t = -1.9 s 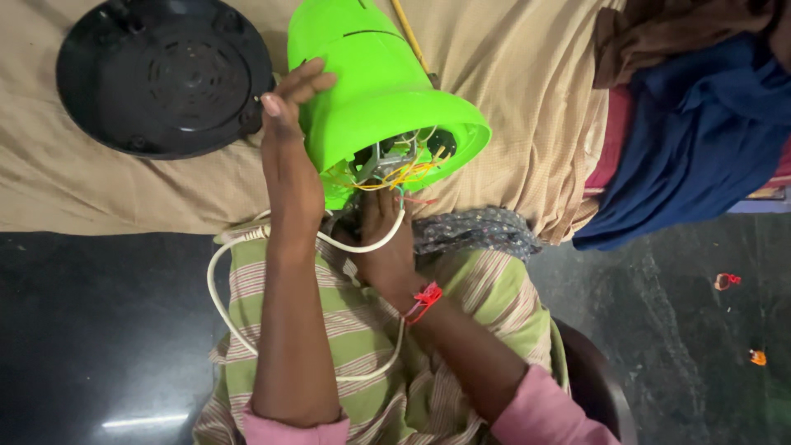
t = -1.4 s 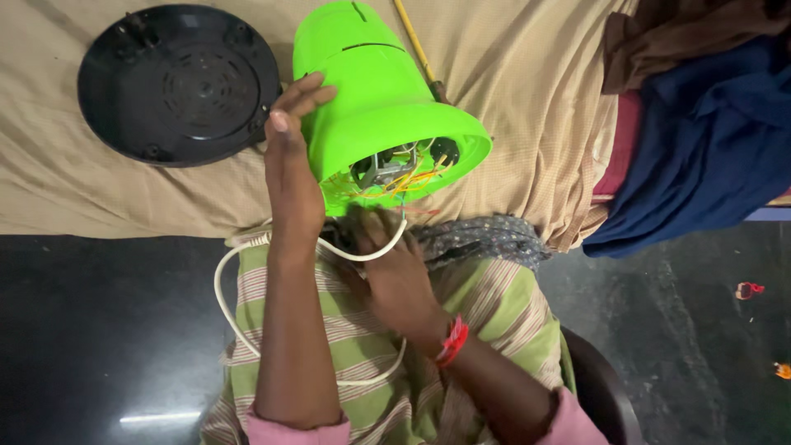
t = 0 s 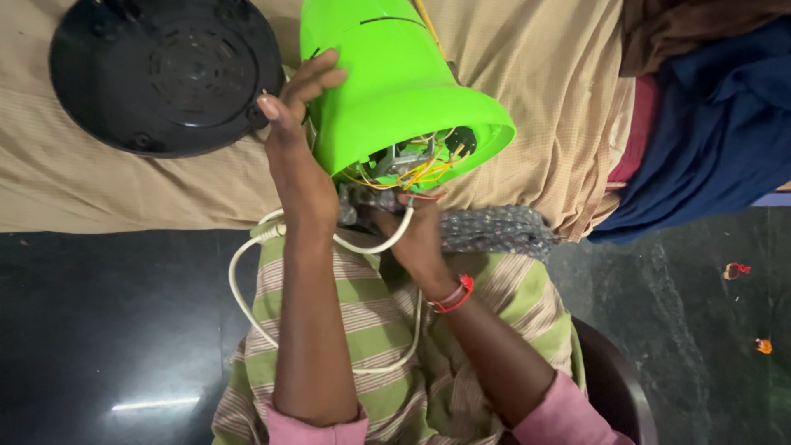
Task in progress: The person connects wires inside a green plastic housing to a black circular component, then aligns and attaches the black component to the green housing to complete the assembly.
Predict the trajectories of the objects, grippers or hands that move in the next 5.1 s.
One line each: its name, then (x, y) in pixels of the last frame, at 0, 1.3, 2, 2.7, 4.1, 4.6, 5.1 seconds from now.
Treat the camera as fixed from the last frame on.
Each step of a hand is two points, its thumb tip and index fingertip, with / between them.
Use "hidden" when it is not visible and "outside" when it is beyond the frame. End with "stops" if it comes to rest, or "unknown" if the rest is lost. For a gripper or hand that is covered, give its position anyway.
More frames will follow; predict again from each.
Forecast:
green plastic motor housing with wires: (395, 96) (395, 101) (395, 103) (405, 84) (415, 107) (403, 103) (420, 155)
grey patterned cloth: (460, 227) (461, 230) (458, 241) (494, 203) (591, 240) stops
left hand: (260, 104)/(343, 82) (245, 110)/(335, 82) (251, 102)/(333, 80) (318, 87)/(379, 75) (412, 143)/(381, 105) (418, 139)/(409, 99) (475, 171)/(473, 127)
right hand: (377, 214)/(379, 201) (371, 212)/(376, 185) (408, 252)/(416, 239) (407, 148)/(394, 125) (472, 167)/(497, 146) (472, 159)/(475, 156) (445, 233)/(441, 209)

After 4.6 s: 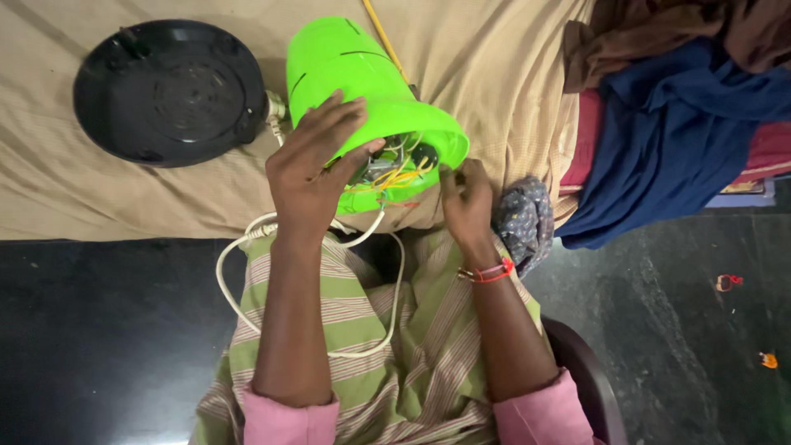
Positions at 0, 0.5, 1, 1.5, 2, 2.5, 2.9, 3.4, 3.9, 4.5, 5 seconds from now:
green plastic motor housing with wires: (371, 119) (390, 162) (404, 186) (411, 217) (414, 180) (418, 190) (417, 198) (414, 207) (417, 195) (422, 205) (413, 225)
left hand: (377, 144)/(364, 110) (421, 164)/(417, 127) (454, 137)/(446, 107) (456, 200)/(455, 159) (445, 159)/(439, 121) (464, 145)/(455, 118) (450, 118)/(423, 93) (437, 124)/(420, 106) (439, 119)/(413, 96) (459, 155)/(438, 135) (406, 113)/(407, 110)
right hand: (444, 168)/(446, 166) (423, 237)/(419, 216) (436, 236)/(425, 250) (441, 271)/(432, 267) (451, 249)/(442, 266) (455, 247)/(445, 268) (456, 240)/(446, 266) (457, 255)/(456, 254) (457, 245)/(450, 270) (445, 295)/(433, 303) (434, 298)/(424, 305)

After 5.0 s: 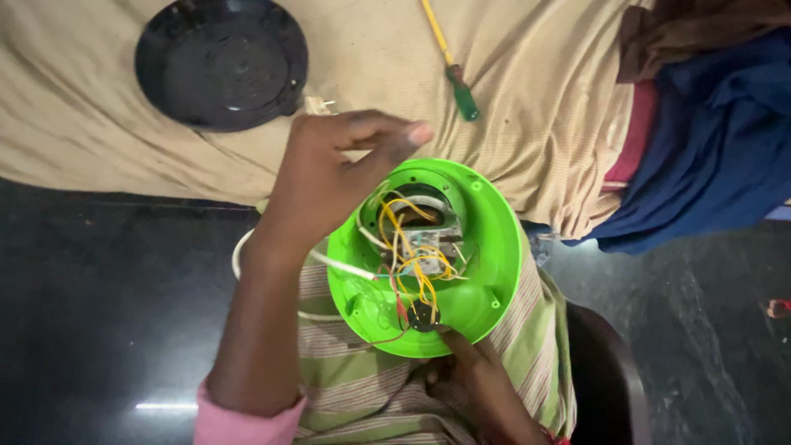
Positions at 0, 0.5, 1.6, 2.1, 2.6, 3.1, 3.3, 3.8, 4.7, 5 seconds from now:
green plastic motor housing with wires: (424, 256) (433, 269) (447, 260) stops
black round vented base cover: (221, 62) (227, 64) (149, 232) (270, 419) (264, 417) (296, 349) (328, 333) (365, 405) (360, 412) (360, 412)
left hand: (416, 139)/(420, 132) (172, 115)/(175, 134) (148, 370)/(83, 358) outside outside outside/(223, 443) (262, 407)/(219, 366) (321, 385)/(325, 333) (447, 323)/(437, 308) (417, 318)/(415, 302)
right hand: (444, 327)/(434, 332) (446, 339)/(435, 358) (453, 358)/(452, 343) (407, 408)/(394, 345) (440, 297)/(444, 287) (491, 299)/(495, 294) (471, 310)/(480, 300) (464, 313)/(465, 305) (454, 324)/(450, 309) (458, 321)/(457, 312)

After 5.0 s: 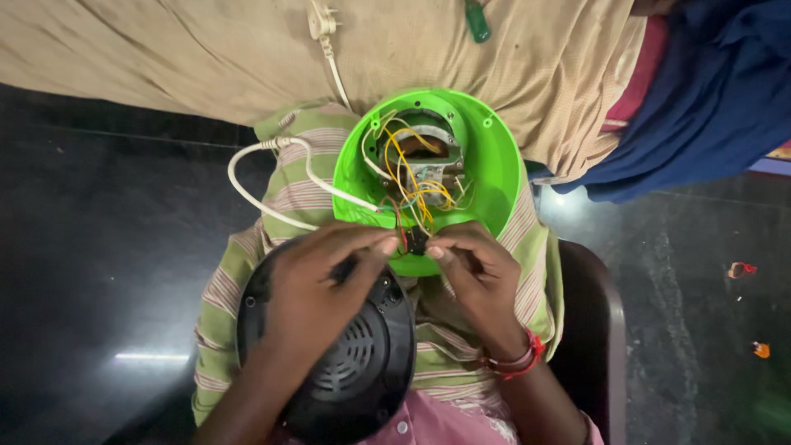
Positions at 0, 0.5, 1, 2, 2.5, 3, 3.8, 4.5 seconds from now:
black round vented base cover: (326, 340) (317, 336) (310, 335) (323, 338) (324, 335) stops
left hand: (390, 246)/(388, 229) (390, 313)/(366, 285) (369, 325)/(359, 298) (391, 339)/(378, 308) (392, 330)/(384, 299) (395, 329)/(385, 301) (397, 332)/(384, 308) (393, 325)/(382, 310)
right hand: (434, 251)/(433, 242) (433, 262)/(425, 252) (424, 270)/(418, 220) (412, 301)/(404, 266) (430, 287)/(424, 278) (412, 295)/(408, 282) (407, 300)/(401, 289) (411, 299)/(403, 288)

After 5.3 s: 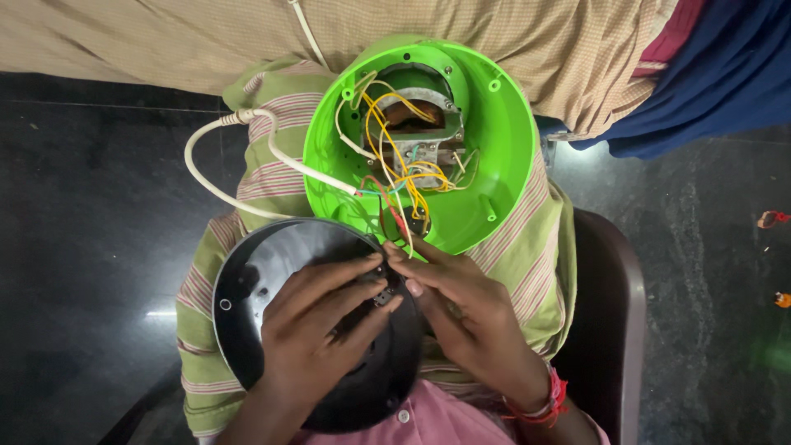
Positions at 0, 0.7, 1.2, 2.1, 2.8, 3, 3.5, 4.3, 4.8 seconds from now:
left hand: (393, 302)/(377, 279) (398, 308)/(380, 287) (400, 309)/(382, 286) (399, 316)/(388, 301) (378, 322)/(367, 311) (395, 327)/(381, 305) (389, 322)/(375, 292) (388, 303)/(377, 298) (385, 310)/(374, 305)
right hand: (415, 291)/(396, 258) (414, 283)/(397, 272) (409, 289)/(395, 270) (404, 288)/(400, 275) (410, 288)/(394, 260) (409, 292)/(393, 260) (405, 313)/(398, 251) (402, 290)/(412, 267) (399, 308)/(396, 289)

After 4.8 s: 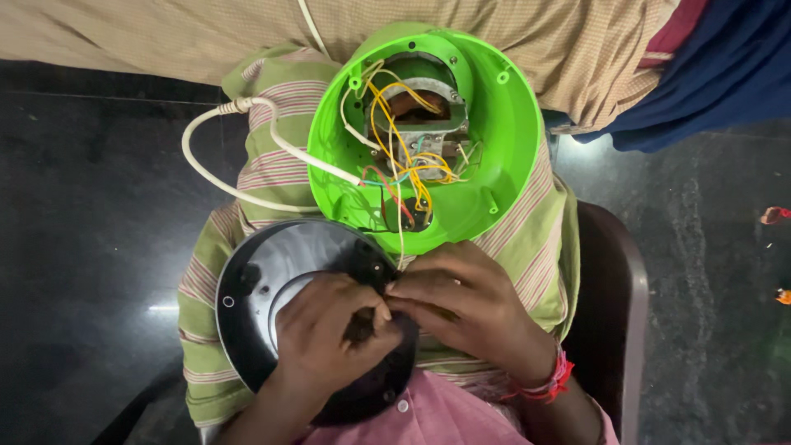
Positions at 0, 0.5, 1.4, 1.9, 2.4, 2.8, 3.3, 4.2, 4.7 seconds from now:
left hand: (384, 308)/(374, 302) (361, 292)/(361, 256) (388, 302)/(367, 283) (373, 293)/(367, 279) (372, 306)/(373, 294) (378, 269)/(376, 251) (374, 272)/(380, 254) (393, 281)/(410, 259) (387, 258)/(398, 236)
right hand: (398, 306)/(396, 287) (395, 317)/(384, 274) (404, 287)/(392, 273) (391, 310)/(382, 268) (401, 288)/(399, 261) (403, 289)/(402, 248) (402, 286)/(406, 251) (404, 283)/(408, 260) (412, 282)/(404, 258)

